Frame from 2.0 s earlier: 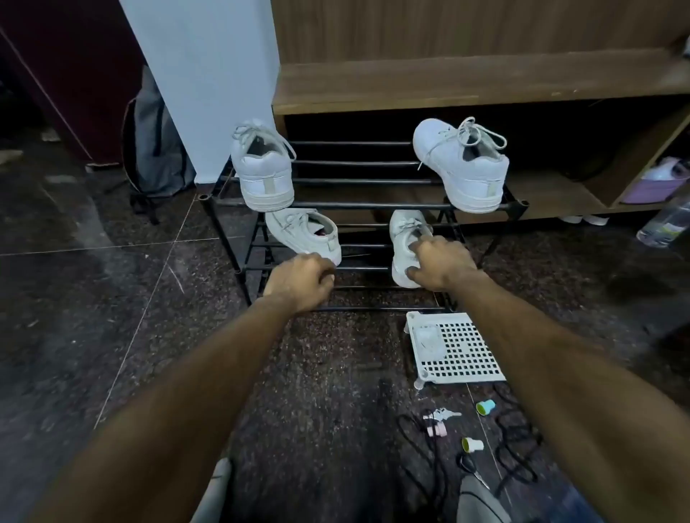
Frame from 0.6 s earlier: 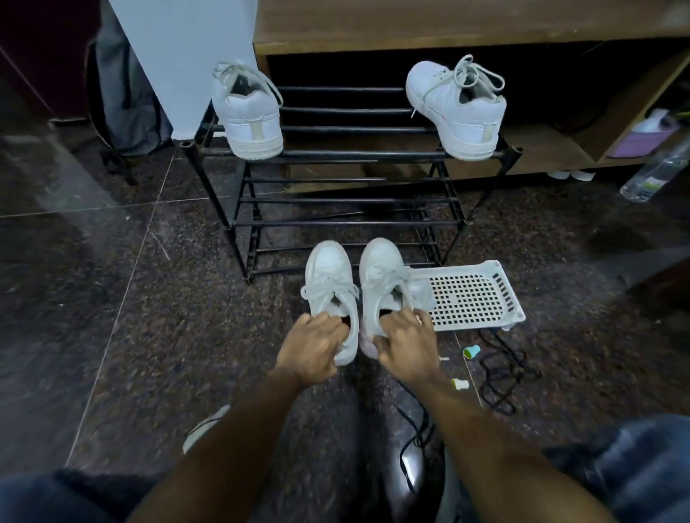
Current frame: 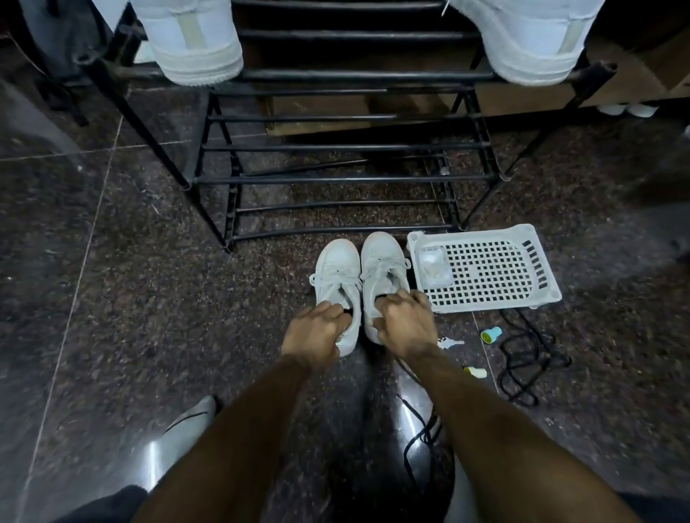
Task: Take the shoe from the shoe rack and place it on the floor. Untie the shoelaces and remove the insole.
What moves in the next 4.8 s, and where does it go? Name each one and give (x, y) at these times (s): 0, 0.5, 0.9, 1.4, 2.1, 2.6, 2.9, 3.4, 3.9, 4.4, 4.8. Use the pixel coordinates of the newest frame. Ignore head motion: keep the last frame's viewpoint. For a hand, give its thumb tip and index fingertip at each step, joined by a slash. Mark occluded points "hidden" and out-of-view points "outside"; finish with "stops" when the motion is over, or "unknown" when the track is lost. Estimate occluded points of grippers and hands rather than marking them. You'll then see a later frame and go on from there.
small off-white sneaker: (339, 289) (340, 275) (339, 284) stops
large white sneaker: (192, 38) (192, 38) (192, 38) (192, 38) outside (218, 79) (231, 308) (226, 334) (236, 307) (234, 324) (269, 442)
large white sneaker: (528, 38) (528, 38) (528, 38) outside outside (403, 120) (328, 299) (285, 326) (283, 280) (285, 290) (285, 290)
black insole: hidden hidden hidden hidden hidden (105, 198) (168, 514) (197, 387) (220, 341) (211, 384) outside
black insole: hidden hidden hidden hidden hidden hidden hidden hidden (288, 306) (289, 322) (289, 322)
left hand: (333, 340)/(342, 326) (346, 324)/(351, 311) (346, 256)/(355, 245) outside (181, 21)/outside (227, 256)/(251, 224) (249, 412)/(260, 390) (232, 415)/(241, 392) (249, 373)/(255, 349) (258, 393)/(260, 372) (252, 479)/(266, 478)
right hand: (373, 319)/(379, 309) (377, 313)/(380, 307) (394, 247)/(389, 245) outside (536, 19)/outside (374, 163)/(406, 138) (304, 378)/(331, 356) (290, 375)/(293, 359) (286, 344)/(279, 319) (297, 384)/(283, 359) (294, 475)/(298, 464)

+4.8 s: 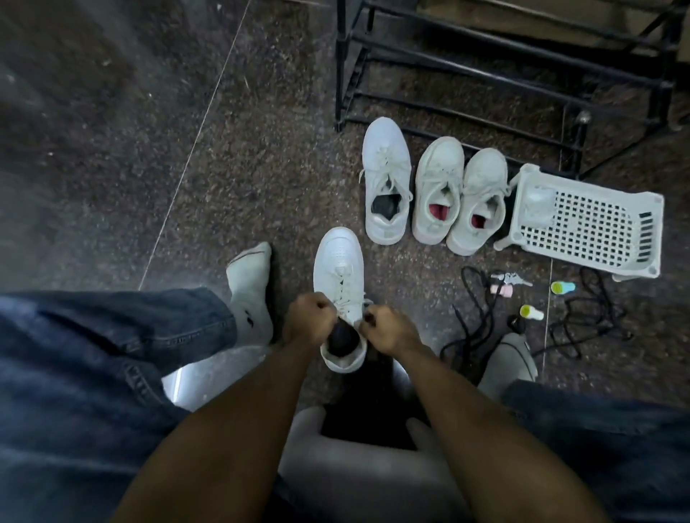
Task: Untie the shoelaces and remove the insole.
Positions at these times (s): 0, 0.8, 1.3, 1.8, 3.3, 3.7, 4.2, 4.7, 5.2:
large white sneaker: (341, 293) (339, 295) (339, 293) (342, 297) (347, 297) (350, 290) (346, 292) (349, 293) (351, 282)
left hand: (325, 311)/(336, 315) (319, 232)/(324, 239) (318, 291)/(320, 294) (341, 321)/(336, 318) (324, 314)/(324, 299) (354, 320)/(353, 310) (344, 313)/(344, 297) (323, 312)/(322, 296) (339, 316)/(337, 302)
right hand: (357, 322)/(359, 318) (366, 331)/(364, 319) (348, 313)/(342, 302) (353, 324)/(352, 326) (379, 319)/(383, 309) (371, 320)/(375, 304) (369, 318)/(375, 302) (387, 310)/(391, 299) (376, 315)/(379, 314)

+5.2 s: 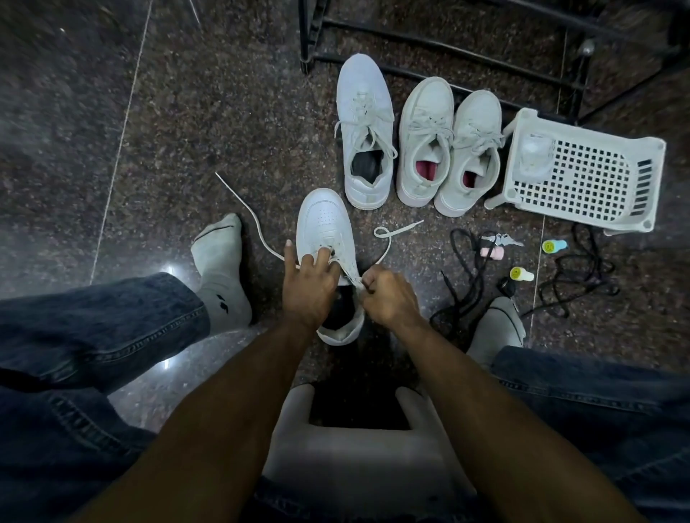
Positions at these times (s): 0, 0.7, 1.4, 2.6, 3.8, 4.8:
large white sneaker: (332, 257) (335, 261) (337, 259) (339, 263) (336, 262) (278, 158)
black insole: (342, 310) (342, 310) (337, 292) (354, 310) (358, 328) (351, 282)
left hand: (322, 292)/(318, 278) (334, 261)/(330, 267) (336, 264)/(335, 268) (340, 274)/(337, 277) (337, 290)/(321, 286) (261, 165)/(252, 171)
right hand: (361, 291)/(364, 290) (371, 288)/(374, 280) (334, 300)/(356, 286) (363, 307)/(357, 309) (369, 341)/(382, 281) (376, 334)/(383, 287)

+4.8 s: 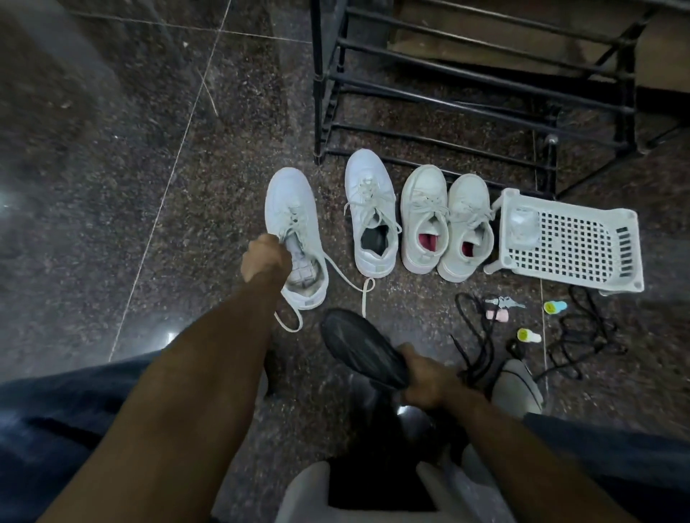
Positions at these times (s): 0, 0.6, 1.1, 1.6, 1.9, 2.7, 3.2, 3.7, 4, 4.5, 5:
large white sneaker: (295, 235) (303, 216) (309, 217) stops
large white sneaker: (372, 212) (372, 212) (372, 212) (379, 262) (390, 322) (393, 338) (390, 337) (395, 342) (396, 342) (396, 342) (396, 336)
black insole: (369, 349) (346, 339) (357, 355) stops
black insole: (374, 239) (374, 239) (374, 239) (392, 301) (390, 376) (394, 384) stops
left hand: (282, 243)/(273, 248) (290, 256)/(293, 270) (287, 245)/(284, 259) (346, 302)/(356, 301) (384, 345)/(385, 331) (378, 295)/(391, 294) (370, 334)/(368, 325) (390, 360)/(383, 358) (391, 296)/(390, 304) (361, 215)/(359, 225) (387, 361)/(388, 345)
right hand: (393, 402)/(396, 353) (361, 374)/(366, 346) (376, 279)/(376, 243) (402, 325)/(395, 318) (387, 400)/(378, 395) (414, 373)/(411, 360) (400, 356)/(389, 347) (414, 320)/(419, 328) (449, 264)/(462, 273) (465, 317)/(460, 329) (393, 369)/(410, 358)

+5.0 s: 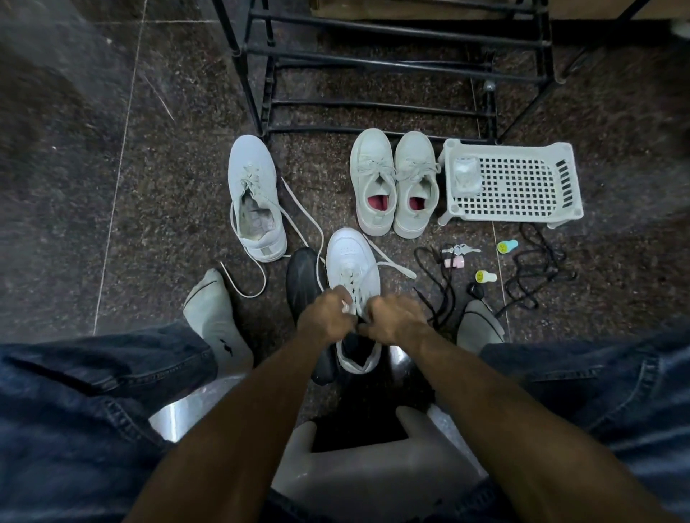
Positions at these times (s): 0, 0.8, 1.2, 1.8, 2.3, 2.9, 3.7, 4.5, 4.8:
black insole: (357, 347) (357, 347) (357, 347) (357, 347) (357, 347) (357, 319) (363, 318) (367, 333) (378, 336)
left hand: (350, 319)/(351, 304) (327, 318)/(325, 305) (349, 319)/(348, 300) (350, 310)/(343, 313) (347, 289)/(336, 297) (351, 302)/(342, 306) (353, 302)/(347, 305) (355, 308)/(356, 288) (357, 313)/(358, 297)
right hand: (356, 325)/(373, 313) (379, 309)/(388, 310) (377, 313)/(379, 315) (378, 313)/(385, 318) (360, 325)/(363, 323) (353, 314)/(362, 321) (356, 323)/(368, 321) (379, 322)/(374, 316) (393, 327)/(395, 333)

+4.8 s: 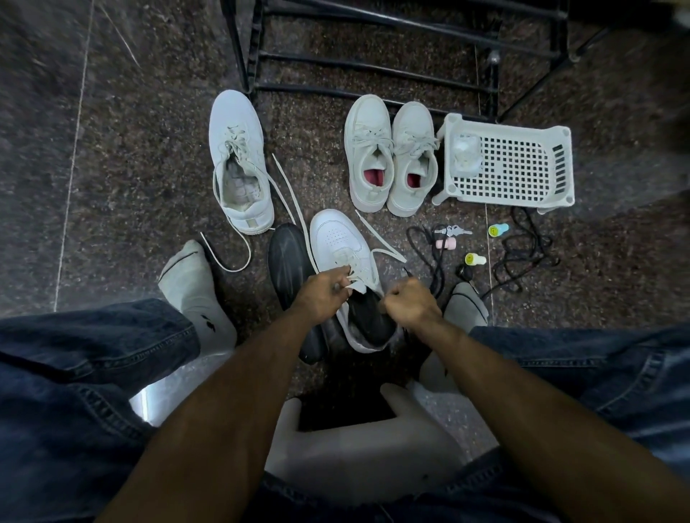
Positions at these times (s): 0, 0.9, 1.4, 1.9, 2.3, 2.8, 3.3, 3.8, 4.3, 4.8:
large white sneaker: (347, 274) (348, 273) (351, 277) (348, 277) (310, 165) (308, 157) (307, 145) stops
black insole: (290, 278) (290, 278) (290, 278) (290, 278) (290, 278) (290, 278) (290, 278) (300, 293) (304, 308) (306, 311)
black insole: (371, 317) (368, 323) (438, 313) (445, 248) (406, 272) (353, 276) (344, 282) (348, 295) stops
left hand: (347, 292)/(348, 275) (348, 283)/(348, 282) (352, 292)/(350, 284) (331, 282)/(321, 293) (290, 174)/(279, 183) (287, 170)/(287, 173) (288, 185)/(291, 177) (277, 281)/(275, 282) (286, 286)/(272, 295) (267, 248)/(261, 249)
right hand: (385, 308)/(388, 314) (365, 349)/(388, 297) (452, 334)/(440, 318) (441, 273)/(439, 254) (394, 291)/(408, 259) (345, 309)/(375, 266) (348, 313)/(367, 274) (325, 259)/(318, 237) (278, 244)/(288, 231) (283, 223)/(276, 204)

